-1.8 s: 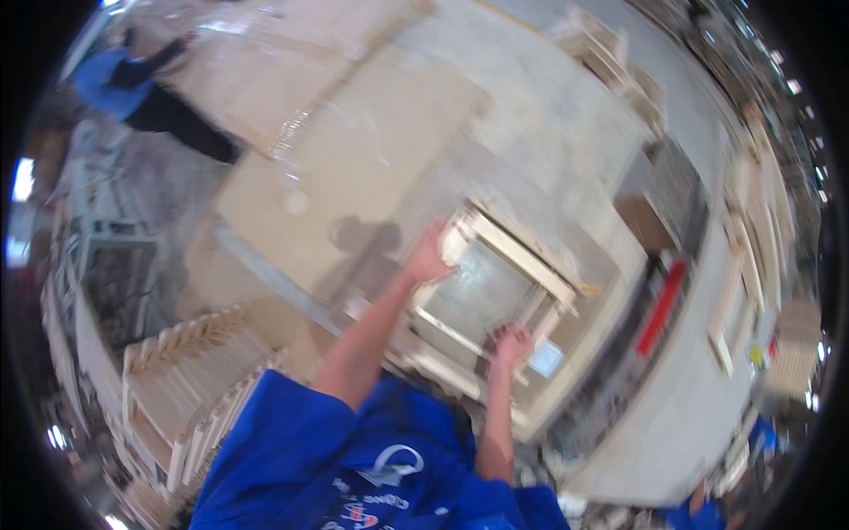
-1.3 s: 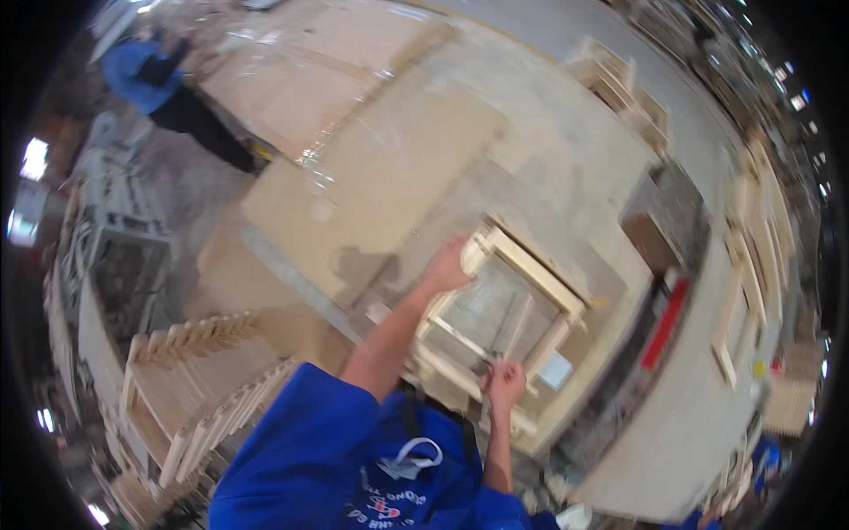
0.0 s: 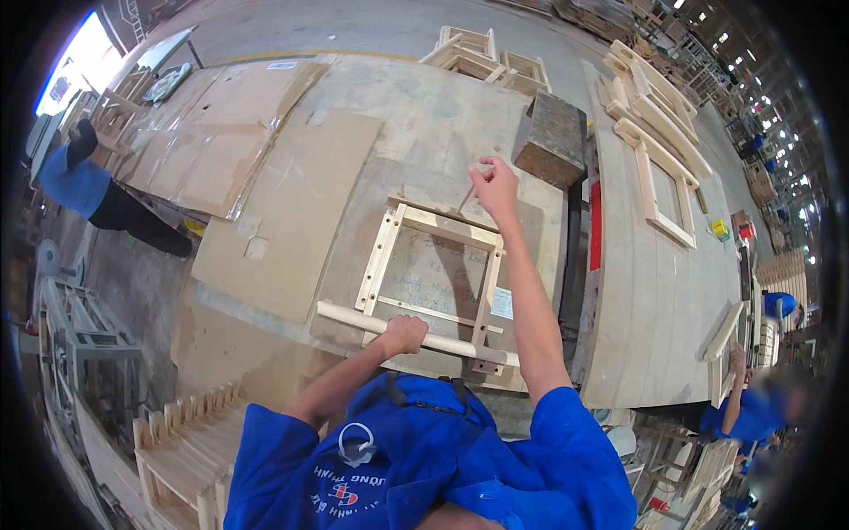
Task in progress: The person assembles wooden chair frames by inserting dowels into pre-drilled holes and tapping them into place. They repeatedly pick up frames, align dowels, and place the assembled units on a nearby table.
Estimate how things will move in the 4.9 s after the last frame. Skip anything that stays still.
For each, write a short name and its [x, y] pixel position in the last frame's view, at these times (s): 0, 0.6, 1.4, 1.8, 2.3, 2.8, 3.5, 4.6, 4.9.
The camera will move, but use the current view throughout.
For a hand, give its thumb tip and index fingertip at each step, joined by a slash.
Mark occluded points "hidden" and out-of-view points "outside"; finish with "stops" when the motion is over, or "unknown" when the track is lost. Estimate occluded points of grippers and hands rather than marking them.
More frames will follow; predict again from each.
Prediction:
wooden chair side frame: [427, 284] [331, 257] [303, 200] stops
wooden chair side frame: [723, 355] [723, 355] [723, 355] [723, 355] [653, 299] [623, 315] outside outside outside
left hand: [413, 347]/[414, 335] [361, 317]/[359, 298] [329, 210]/[325, 199] [340, 188]/[336, 178] [333, 302]/[329, 293] [414, 348]/[414, 336] outside [465, 510]/[457, 499] [468, 515]/[461, 511]
right hand: [471, 172]/[480, 164] [608, 284]/[605, 282] [589, 320]/[588, 322] [628, 295]/[630, 294] [621, 308]/[637, 313] [607, 345]/[620, 352] outside outside outside

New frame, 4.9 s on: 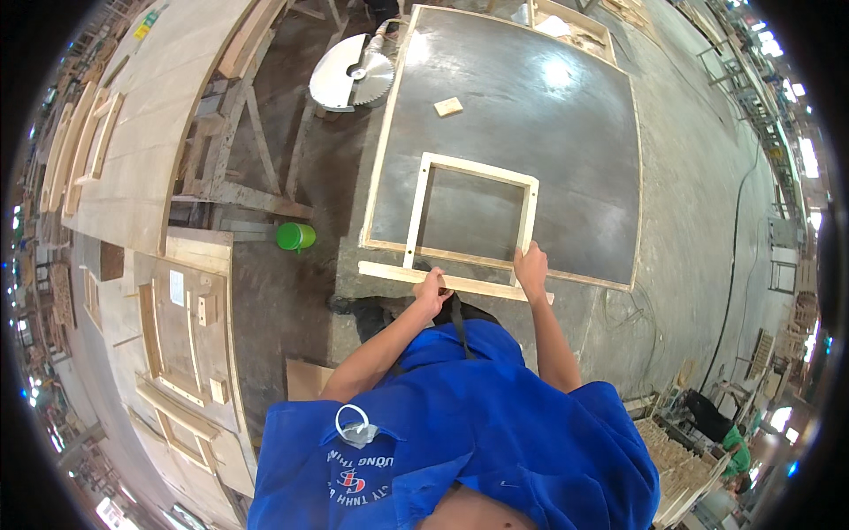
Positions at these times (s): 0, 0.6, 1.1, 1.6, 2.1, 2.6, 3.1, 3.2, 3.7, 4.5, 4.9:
wooden chair side frame: [468, 228] [472, 224] [468, 223] [472, 223] [471, 224] [477, 225] [473, 229] [479, 237] [427, 207] [162, 337] [184, 350]
left hand: [441, 269]/[438, 274] [428, 283]/[407, 251] [430, 289]/[409, 254] [442, 193]/[423, 161] [446, 193]/[421, 157] [456, 197]/[439, 160] [474, 289]/[470, 277] [483, 295]/[472, 278] [290, 244]/[333, 259] [201, 441]/[204, 426] [224, 436]/[230, 428]
right hand: [518, 250]/[529, 249] [519, 203]/[535, 185] [515, 217]/[529, 193] [500, 278]/[520, 256] [503, 276]/[517, 256] [492, 293]/[500, 283] [493, 326]/[499, 327] [487, 321]/[492, 322] [400, 283]/[390, 280] [179, 307]/[188, 300] [190, 320]/[199, 308]

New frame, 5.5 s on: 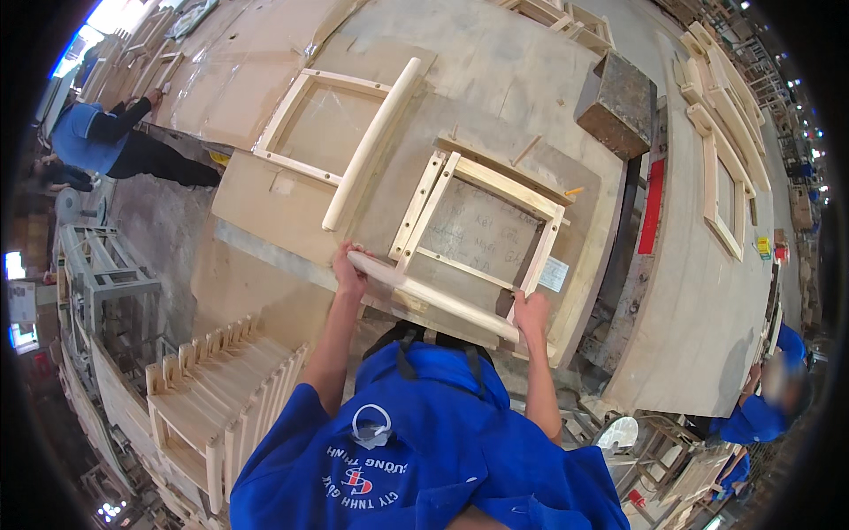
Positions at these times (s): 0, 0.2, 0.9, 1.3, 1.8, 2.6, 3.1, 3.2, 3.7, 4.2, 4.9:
thin wooden dowel stick: [527, 150] [527, 150] [527, 150] [527, 150] [527, 150] [536, 148] [466, 210] [467, 204] [471, 208] [459, 207] [458, 203]
left hand: [348, 240]/[352, 249] [347, 241]/[351, 249] [346, 244]/[348, 253] [346, 240]/[349, 249] [349, 241]/[349, 244] [439, 198]/[421, 175] stops
right hand: [518, 289]/[525, 305] [519, 290]/[524, 307] [519, 287]/[525, 304] [520, 281]/[524, 298] [515, 281]/[520, 295] [544, 141]/[535, 133] [463, 233]/[458, 249] [467, 226]/[460, 243] [472, 232]/[463, 247] [454, 221]/[442, 230] [451, 214]/[446, 220]

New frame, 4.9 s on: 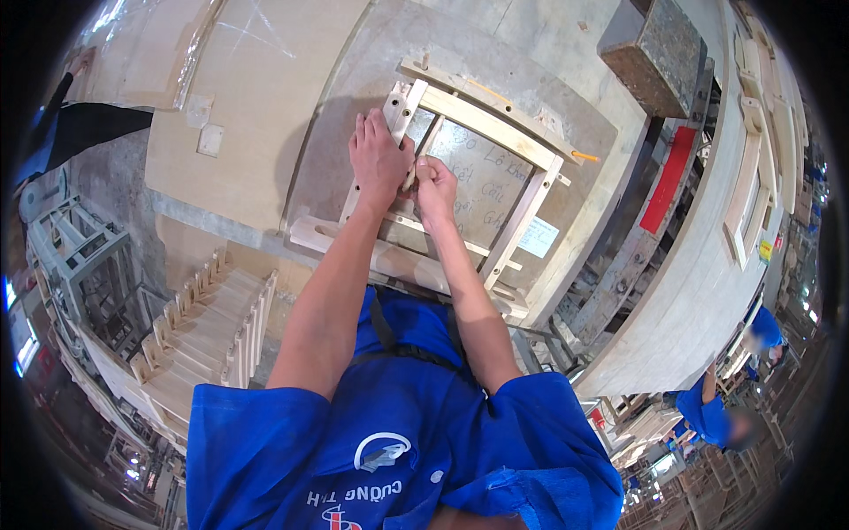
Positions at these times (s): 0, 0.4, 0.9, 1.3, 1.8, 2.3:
thin wooden dowel stick: [428, 144] [466, 197] [514, 196] [508, 181] [511, 175] [505, 185]
right hand: [418, 159]/[412, 165] [453, 221]/[450, 225] [503, 226]/[504, 233] [500, 197]/[495, 202] [505, 188]/[499, 194] [492, 210]/[478, 214]

